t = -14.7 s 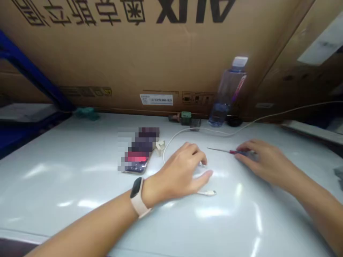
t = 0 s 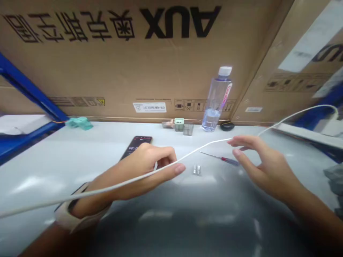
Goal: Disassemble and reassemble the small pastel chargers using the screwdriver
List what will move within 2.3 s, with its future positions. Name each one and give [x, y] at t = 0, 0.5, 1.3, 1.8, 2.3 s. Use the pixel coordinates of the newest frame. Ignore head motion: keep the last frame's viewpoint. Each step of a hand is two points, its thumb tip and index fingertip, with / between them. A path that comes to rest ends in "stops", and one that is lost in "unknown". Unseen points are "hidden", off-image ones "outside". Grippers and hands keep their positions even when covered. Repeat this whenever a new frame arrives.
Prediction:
long white charging cable: [185, 157] [179, 123] [170, 85] outside [183, 87]
left hand: [187, 180]/[170, 179] [160, 131]/[161, 130] [105, 79]/[117, 85] outside [157, 70]/[160, 72]
right hand: [234, 152]/[232, 145] [240, 143]/[240, 124] [236, 146]/[233, 132] [237, 145]/[233, 133] [232, 150]/[228, 137]

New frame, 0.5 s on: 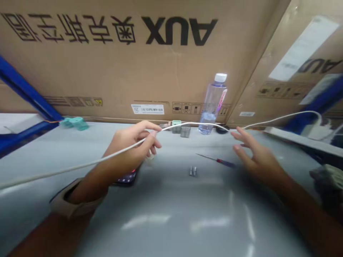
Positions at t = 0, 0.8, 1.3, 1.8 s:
long white charging cable: [177, 126] [169, 90] [191, 4] [181, 91]
left hand: [159, 133]/[160, 132] [108, 83]/[120, 89] outside [157, 75]/[160, 77]
right hand: [234, 146]/[235, 128] [230, 149]/[228, 135] [231, 148]/[227, 136] [227, 152]/[223, 140]

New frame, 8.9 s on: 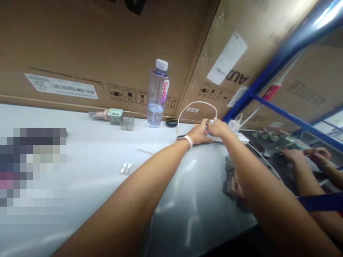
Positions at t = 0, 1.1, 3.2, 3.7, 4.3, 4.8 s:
long white charging cable: [178, 121] hidden hidden hidden [48, 118] [48, 118]
left hand: [214, 135]/[214, 127] [64, 161]/[58, 168] unknown

